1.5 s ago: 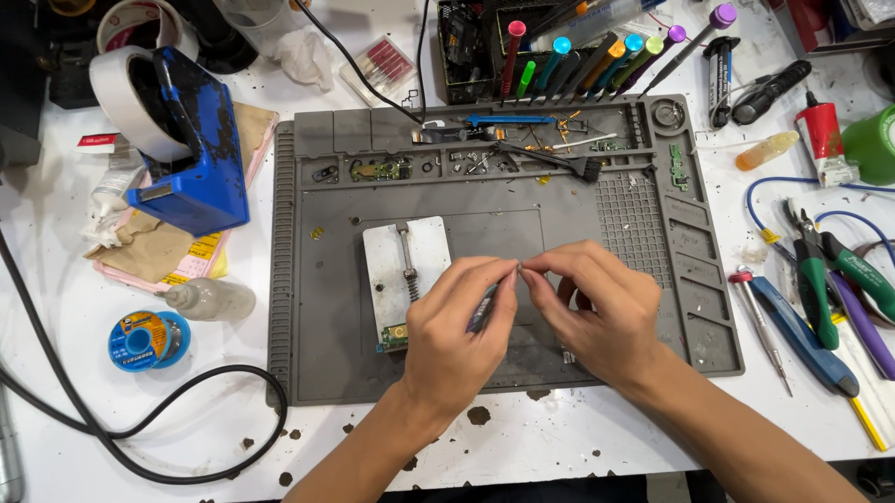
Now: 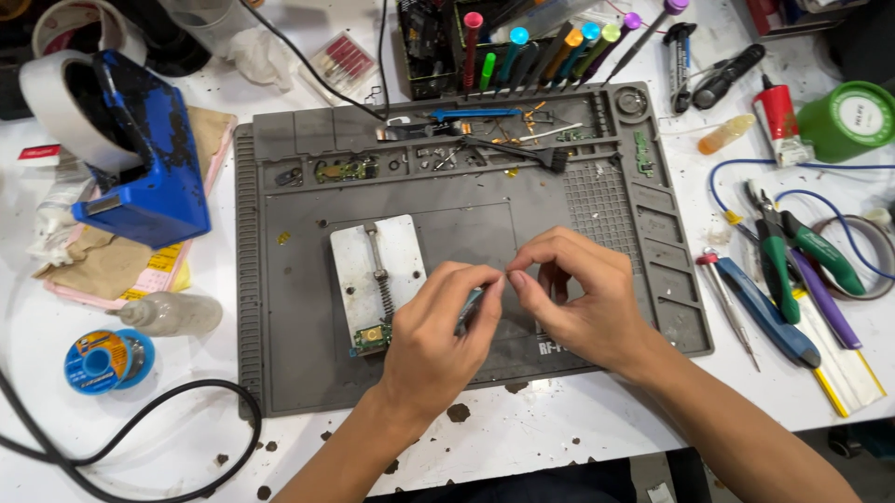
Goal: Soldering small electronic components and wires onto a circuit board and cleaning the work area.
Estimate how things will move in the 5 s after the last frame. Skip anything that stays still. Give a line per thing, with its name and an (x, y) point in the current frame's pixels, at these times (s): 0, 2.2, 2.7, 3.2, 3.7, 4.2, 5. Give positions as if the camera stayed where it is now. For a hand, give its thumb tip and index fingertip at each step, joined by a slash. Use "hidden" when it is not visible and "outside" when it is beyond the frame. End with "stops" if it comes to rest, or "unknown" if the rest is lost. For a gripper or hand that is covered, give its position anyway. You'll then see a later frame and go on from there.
small purple and teal desoldering wick spool: (468, 307) (421, 297) (416, 273) (420, 269) (428, 285) (457, 279) (443, 285)
black corded soldering iron: hidden hidden hidden (891, 88) (621, 318) (618, 330) (620, 308)
left hand: (495, 282)/(501, 278) (454, 270)/(444, 279) (437, 250)/(440, 239) (442, 256)/(439, 244) (449, 282)/(443, 274) (466, 292)/(459, 263) (477, 294)/(455, 288)

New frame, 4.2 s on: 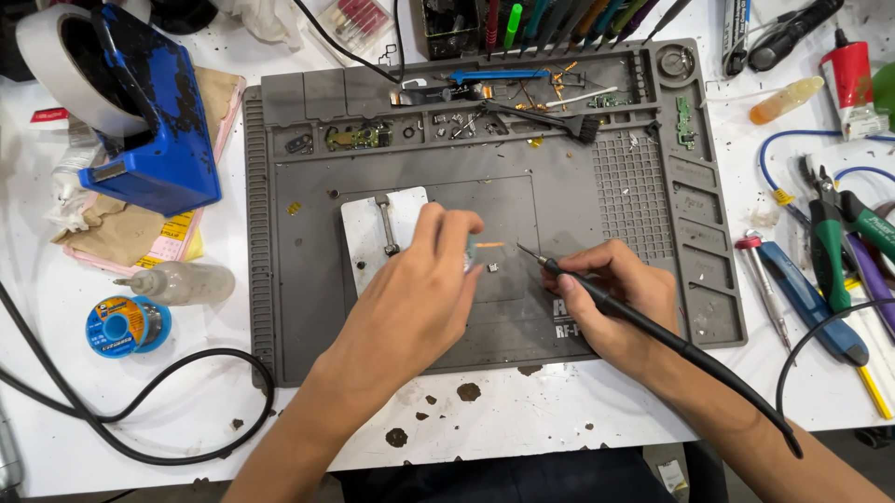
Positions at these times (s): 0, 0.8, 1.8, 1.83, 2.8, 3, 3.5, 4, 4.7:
small purple and teal desoldering wick spool: (467, 260) (452, 265) (468, 281) (469, 281) hidden hidden hidden (481, 290) (481, 285)
black corded soldering iron: (636, 320) (641, 297) (634, 331) (634, 331) (622, 333) (619, 334) (617, 341) stops
left hand: (476, 273)/(470, 243) (488, 275)/(465, 269) (481, 270)/(486, 275) (481, 269)/(486, 275) (481, 276)/(486, 278) (480, 277)/(486, 276) (480, 278)/(482, 276) (474, 296)/(484, 274) (472, 291)/(477, 275)
right hand: (561, 278)/(565, 271) (579, 256)/(586, 249) (555, 282)/(557, 277) (555, 282)/(556, 278) (542, 286)/(537, 281) (542, 290)/(535, 283) (536, 292)/(533, 291) stops

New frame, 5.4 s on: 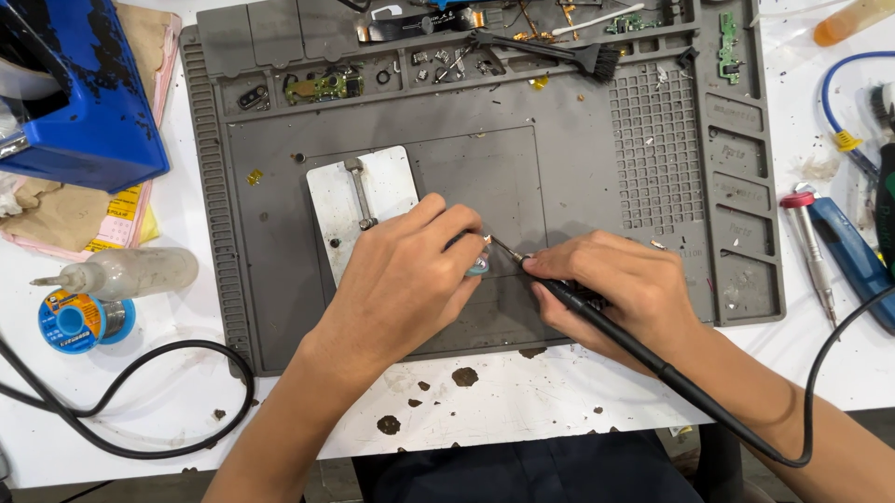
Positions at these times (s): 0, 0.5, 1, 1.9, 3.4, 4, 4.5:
black corded soldering iron: (625, 340) (624, 337) (625, 337) (632, 336) (597, 359) stops
left hand: (467, 272)/(472, 251) (467, 272)/(472, 247) (469, 269)/(470, 247) (467, 267)/(465, 253) (463, 272)/(462, 261) stops
right hand: (533, 278)/(527, 277) (536, 276)/(530, 274) (535, 278)/(532, 275) (544, 277)/(546, 272) (526, 284)/(532, 289) stops

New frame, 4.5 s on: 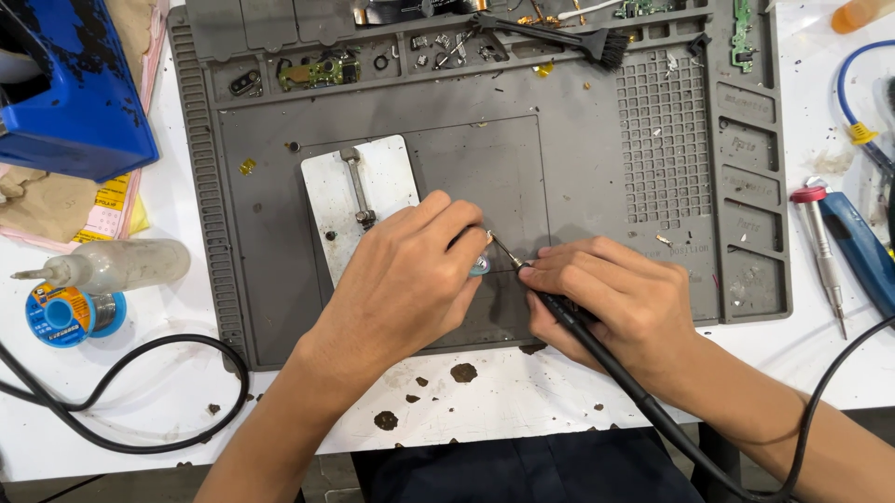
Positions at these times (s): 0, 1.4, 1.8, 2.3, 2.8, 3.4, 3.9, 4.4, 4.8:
small purple and teal desoldering wick spool: (478, 264) (478, 262) (480, 259) (479, 253) (473, 245) (471, 237) (463, 263) (464, 272) (465, 275)
black corded soldering iron: (604, 356) (627, 353) (626, 349) (629, 346) (625, 341) (634, 337) (635, 339) (630, 343) (619, 343)
left hand: (467, 265)/(465, 253) (460, 261)/(465, 249) (466, 255)/(462, 253) (463, 242)/(460, 251) (464, 239)/(460, 236) (484, 240)/(473, 218) (475, 273)/(460, 266) stops
right hand: (532, 277)/(535, 281) (545, 279)/(548, 278) (545, 277)/(547, 274) (551, 274)/(552, 268) (538, 272)/(535, 266) (547, 270)/(548, 261) (551, 269)/(552, 263) (544, 274)/(548, 272) (534, 273)/(534, 267)

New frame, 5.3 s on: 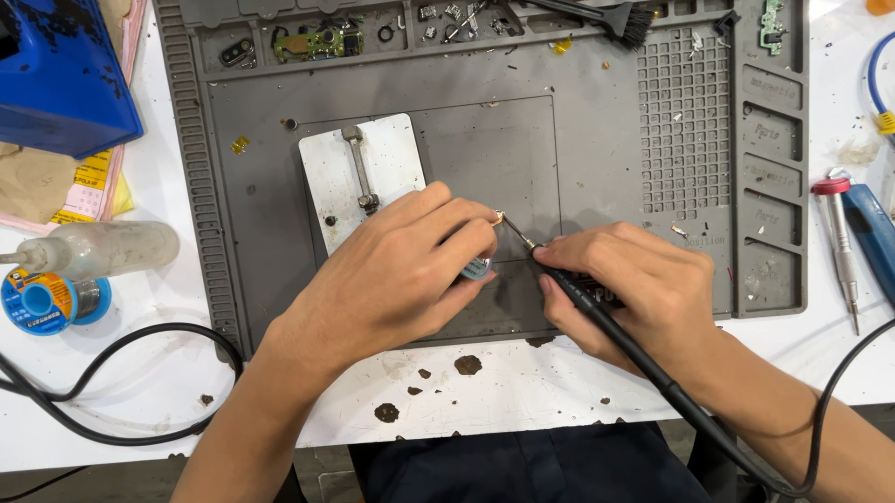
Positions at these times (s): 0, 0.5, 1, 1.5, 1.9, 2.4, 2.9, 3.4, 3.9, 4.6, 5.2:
small purple and teal desoldering wick spool: (474, 265) (473, 257) (470, 248) (473, 246) (475, 249) (476, 251) (473, 250) (444, 218) (416, 199) (459, 245) (490, 251)
black corded soldering iron: (631, 348) (593, 367) (596, 364) (596, 362) (594, 355) (562, 362) (549, 368) (603, 352) (588, 354) (622, 332) (656, 314)
left hand: (486, 265)/(471, 256) (488, 277)/(493, 222) (482, 267)/(479, 218) (485, 267)/(469, 232) (489, 264)/(465, 238) (484, 266)/(463, 241) (487, 271)/(467, 238) (475, 251)/(458, 196) (441, 235)/(425, 169) (481, 274)/(461, 238) (516, 246)/(474, 270)
right hand: (548, 264)/(545, 261) (525, 272)/(539, 272) (532, 269)/(538, 269) (531, 269)/(539, 267) (529, 268)/(539, 268) (516, 280)/(524, 276) (512, 284)/(522, 285) (547, 280)/(565, 282) (520, 274)/(529, 269) (545, 270)/(561, 256) (572, 244)/(586, 234)

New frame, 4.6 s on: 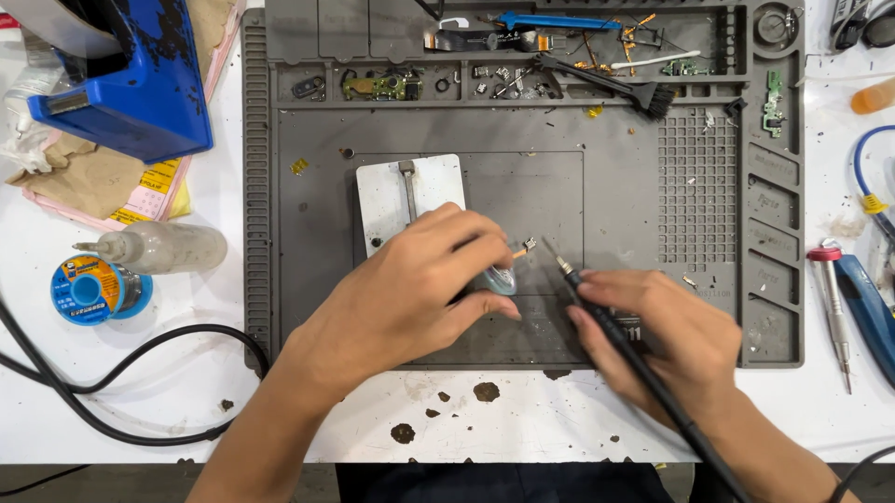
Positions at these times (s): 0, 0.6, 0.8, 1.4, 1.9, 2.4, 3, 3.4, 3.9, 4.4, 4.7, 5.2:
small purple and teal desoldering wick spool: (496, 277) (523, 285) (521, 285) (496, 308) (512, 289) (517, 292) (522, 292) (525, 290) stops
black corded soldering iron: (642, 369) (673, 354) (677, 353) (681, 357) (650, 363) stops
left hand: (513, 305)/(499, 270) (548, 282)/(507, 300) (522, 272)/(503, 304) (492, 301)/(489, 306) (502, 282)/(505, 287) (501, 284)/(501, 293) (513, 282)/(510, 292) (514, 282)/(512, 292) (512, 277)/(509, 291) (519, 278)/(515, 293) (516, 268)/(510, 301) (515, 267)/(510, 302)
right hand: (573, 307)/(587, 295) (597, 285)/(611, 277) (601, 284)/(614, 275) (605, 283)/(608, 269) (575, 301)/(576, 287) (573, 301)/(574, 289) (568, 301)/(567, 293) (565, 300)/(562, 295) (567, 300)/(566, 293) (570, 296)/(569, 291) (573, 298)/(578, 290) (572, 298)/(575, 287)

